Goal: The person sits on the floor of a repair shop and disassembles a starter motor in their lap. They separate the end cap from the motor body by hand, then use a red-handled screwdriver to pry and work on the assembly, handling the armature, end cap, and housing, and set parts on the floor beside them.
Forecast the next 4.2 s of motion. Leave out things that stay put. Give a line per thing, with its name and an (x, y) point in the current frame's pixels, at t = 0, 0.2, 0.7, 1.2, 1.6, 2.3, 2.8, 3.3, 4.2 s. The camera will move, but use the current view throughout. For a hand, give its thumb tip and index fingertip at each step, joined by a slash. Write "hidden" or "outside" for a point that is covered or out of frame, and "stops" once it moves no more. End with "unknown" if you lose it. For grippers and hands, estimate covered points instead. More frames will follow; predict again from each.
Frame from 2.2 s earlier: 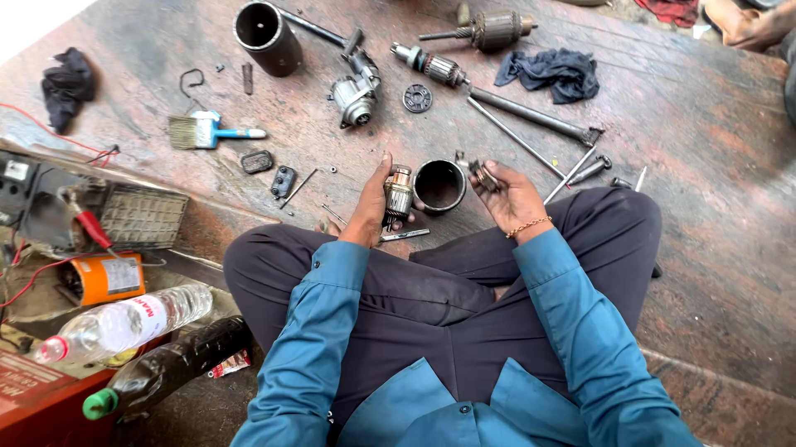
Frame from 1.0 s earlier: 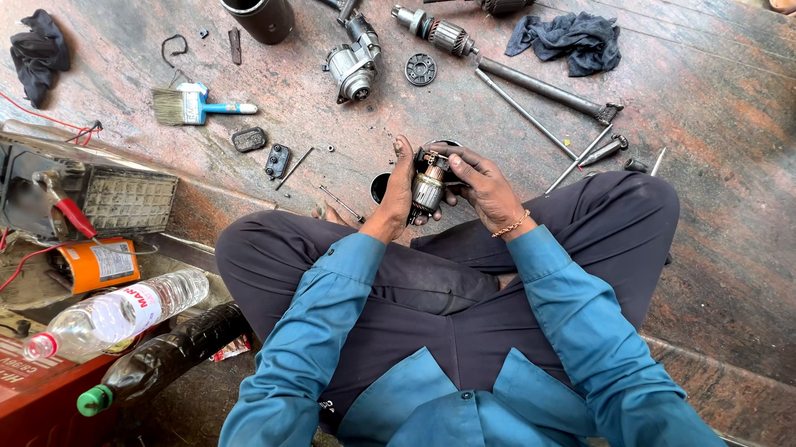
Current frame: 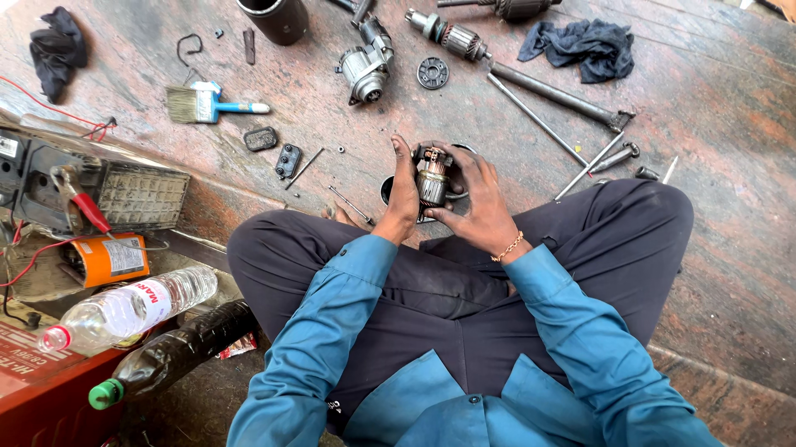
small motor armature: (432, 186) (431, 184) (430, 183) (435, 182) (433, 180) (455, 197) (454, 193) (454, 196) (443, 185)
brush holder with terminal tab: (432, 156) (430, 155) (427, 160) (434, 163) (434, 160) (465, 179) (464, 174) (463, 180) (449, 167)
small white plastic sleeve: hidden hidden (433, 151) (439, 147) (438, 145) (511, 135) (496, 133) (471, 170) (451, 156)
left hand: (391, 140)/(444, 148) (389, 139)/(443, 149) (401, 138)/(436, 155) (423, 147)/(450, 159) (421, 143)/(448, 151) (456, 155)/(471, 177) (453, 153)/(470, 170) (448, 151)/(465, 166) (434, 147)/(455, 138)
right hand: (431, 218)/(448, 147) (429, 218)/(447, 147) (427, 215)/(438, 156) (435, 211)/(440, 156) (431, 212)/(441, 156) (513, 143)/(512, 125) (499, 141)/(498, 121) (478, 180)/(469, 158) (453, 207)/(454, 147)

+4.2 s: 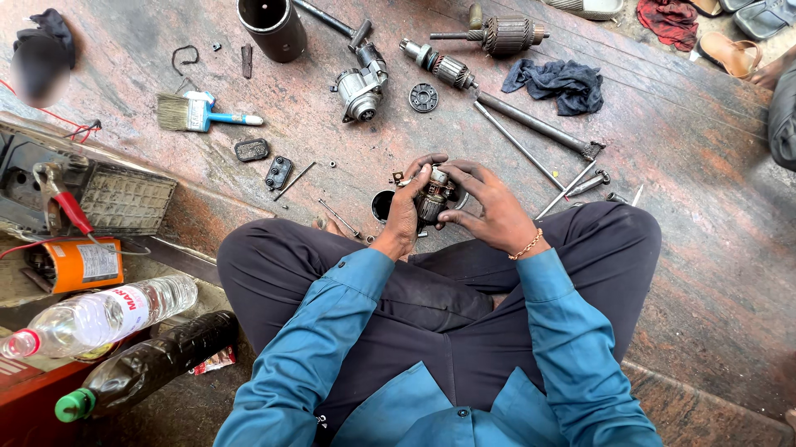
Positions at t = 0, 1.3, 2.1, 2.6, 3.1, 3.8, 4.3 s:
small motor armature: (432, 202) (438, 191) (456, 192) (456, 202) (446, 197) stops
brush holder with terminal tab: (438, 185) (438, 171) (462, 170) (467, 196) (452, 193) (457, 194) (459, 195)
small white plastic sleeve: (439, 175) hidden (486, 172) stops
round silver end cap: hidden hidden (516, 132) (533, 197) (508, 181) (525, 189) (532, 187)
left hand: (424, 165)/(443, 158) (419, 155)/(447, 169) (453, 163)/(464, 159) (481, 217)/(468, 183) (473, 215)/(459, 188) (469, 212)/(458, 184) (473, 217)/(462, 187)
right hand: (441, 223)/(443, 166) (465, 136)/(471, 131) (542, 121)/(520, 110) (551, 182)/(537, 174) (500, 206)/(517, 158) (535, 216)/(521, 165) (559, 201)/(521, 172)

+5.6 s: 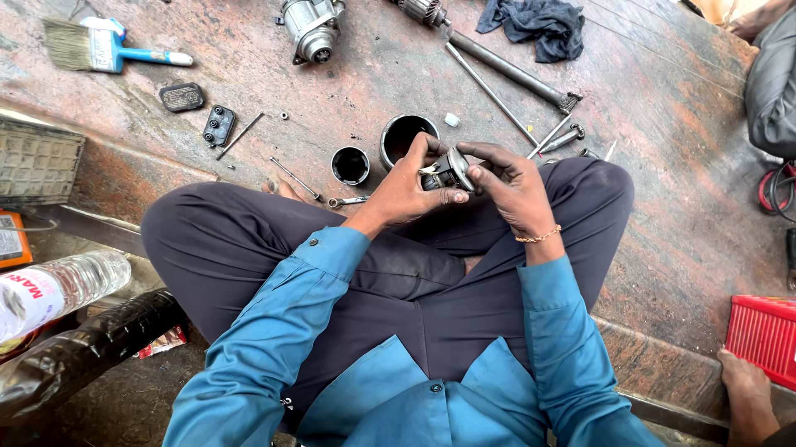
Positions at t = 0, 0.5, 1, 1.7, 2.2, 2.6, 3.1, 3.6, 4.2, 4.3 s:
brush holder with terminal tab: (448, 171) (447, 170) (447, 174) (441, 167) (441, 156) (441, 152) (439, 151) (438, 152) (443, 157) (443, 158)
round silver end cap: (460, 169) (462, 167) (460, 171) (454, 164) (450, 150) stops
left hand: (464, 202)/(444, 151) (467, 199)/(443, 153) (468, 203)/(440, 157) (463, 194)/(447, 133) (432, 141)/(449, 128) (420, 153)/(446, 125) (422, 154)/(441, 134) (419, 150)/(442, 132) (440, 156)/(453, 125) (442, 157)/(453, 124)
right hand: (469, 172)/(462, 149) (467, 174)/(464, 150) (464, 171)/(464, 157) (458, 163)/(459, 152) (442, 170)/(454, 144) (444, 166)/(455, 142) (444, 162)/(452, 143) (441, 168)/(450, 145) (455, 174)/(456, 144) (455, 175)/(455, 147)

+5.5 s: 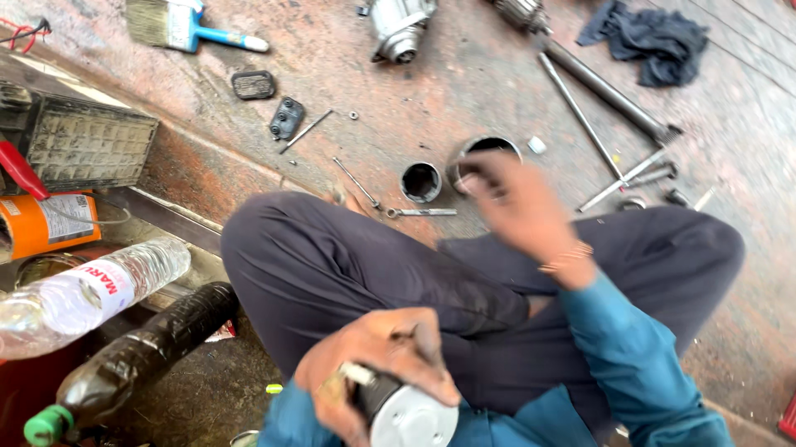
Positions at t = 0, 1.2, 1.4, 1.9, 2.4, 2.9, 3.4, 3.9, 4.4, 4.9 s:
small motor armature: (377, 395) hidden hidden hidden (446, 256) (457, 275) (450, 362) (450, 374) (460, 364) (478, 349)
brush holder with terminal tab: (387, 402) hidden hidden hidden (458, 259) (467, 277) (456, 367) (457, 381) (474, 374) (497, 357)
round silver end cap: (414, 421) (294, 357) (298, 344) (347, 299) (474, 266) (484, 282) (472, 393) (472, 407) (489, 390) (514, 365)
small screw: (291, 161) hidden hidden (514, 290) (526, 261) (522, 289) (561, 377) (561, 445) (512, 413) (525, 370)
left hand: (361, 446)/(438, 388) (269, 360)/(309, 325) (260, 365)/(303, 298) (319, 347)/(358, 254) (468, 293)/(485, 242) (474, 317)/(496, 256) (422, 441)/(498, 372) outside/(502, 385) (461, 442)/(499, 367) (497, 420)/(528, 334)
right hand: (468, 183)/(463, 163) (285, 159)/(283, 152) (279, 156)/(278, 146) (509, 281)/(497, 277) (521, 257)/(518, 249) (516, 290)/(515, 279) (543, 370)/(547, 355) (543, 438)/(555, 417) (504, 398)/(516, 380) (524, 361)/(528, 348)

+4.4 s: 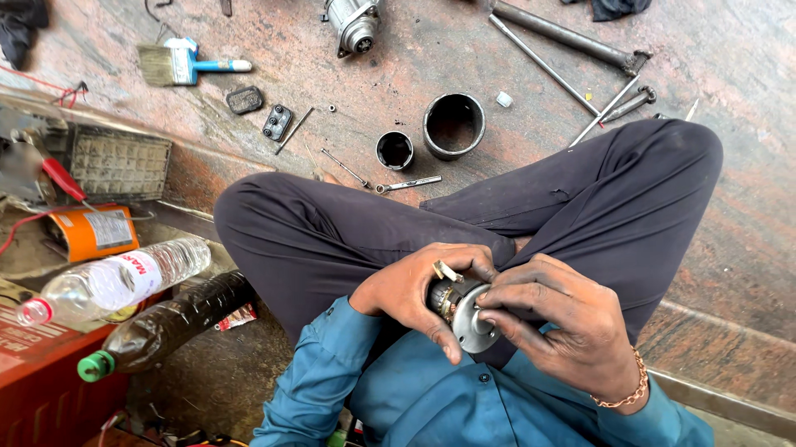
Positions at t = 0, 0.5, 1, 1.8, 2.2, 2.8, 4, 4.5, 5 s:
small motor armature: (445, 299) (463, 285) (476, 270) (488, 256) (490, 253) (483, 251) (465, 238) stops
brush holder with terminal tab: (460, 307) (481, 289) (499, 270) (509, 255) (511, 251) (506, 250) (486, 233) (484, 234) (486, 241)
round silver end cap: (476, 319) (498, 294) (514, 275) (521, 258) (523, 253) (518, 251) (497, 235) (496, 237) (500, 244)
small screw: (478, 315) (506, 289) hidden hidden hidden hidden hidden hidden hidden
left hand: (453, 369)/(485, 299) (488, 347)/(509, 264) (506, 305)/(513, 243) (523, 286)/(497, 235) (524, 279)/(500, 234) (518, 281)/(500, 230) (498, 259)/(492, 217) (495, 257)/(476, 220) (500, 265)/(492, 220)
right hand: (487, 320)/(491, 297) (513, 293)/(513, 279) (533, 271)/(528, 257) (533, 253)/(537, 240) (534, 247)/(536, 235) (530, 241)/(530, 235) (509, 237)/(503, 222) (502, 231)/(494, 220) (510, 239)/(507, 231)

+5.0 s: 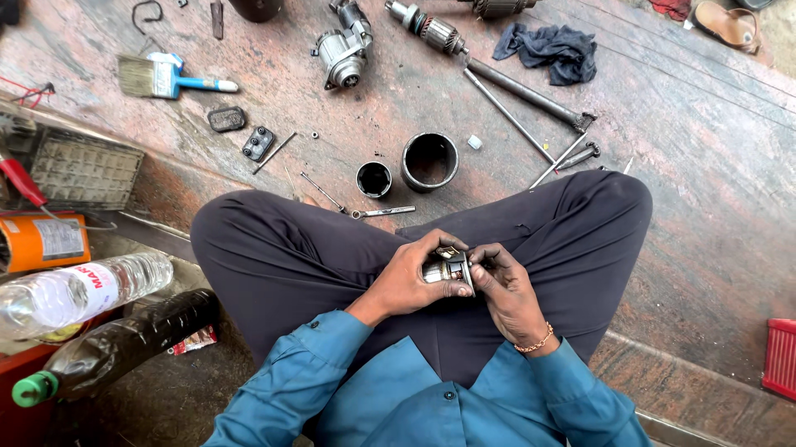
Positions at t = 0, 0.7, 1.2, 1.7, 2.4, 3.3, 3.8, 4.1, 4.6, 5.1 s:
small motor armature: (435, 271) (437, 276) (437, 269) (437, 268) (438, 271) (435, 275) (434, 276) (434, 272) (419, 276) (408, 291)
brush holder with terminal tab: (456, 269) (458, 276) (456, 268) (456, 266) (458, 270) (455, 271) (454, 272) (452, 268) (433, 262) hidden
round silver end cap: (469, 273) (469, 279) (468, 273) (468, 272) (471, 275) (470, 277) (466, 278) (466, 274) (445, 252) (429, 285)
small screw: hidden hidden hidden hidden hidden hidden hidden hidden (444, 241) (430, 266)
left hand: (469, 293)/(462, 250) (469, 304)/(462, 257) (467, 291)/(462, 252) (466, 289)/(463, 251) (469, 292)/(466, 252) (463, 286)/(466, 254) (461, 286)/(463, 255) (461, 280)/(463, 251) (424, 247)/(446, 232) (394, 297)/(449, 261)
right hand: (477, 269)/(475, 262) (470, 266)/(477, 271) (480, 251)/(477, 254) (476, 263)/(478, 257) (480, 265)/(482, 259) (480, 261)/(479, 260) (473, 263)/(476, 262) (470, 258)/(473, 256) (491, 250)/(485, 232) (496, 274)/(494, 265)

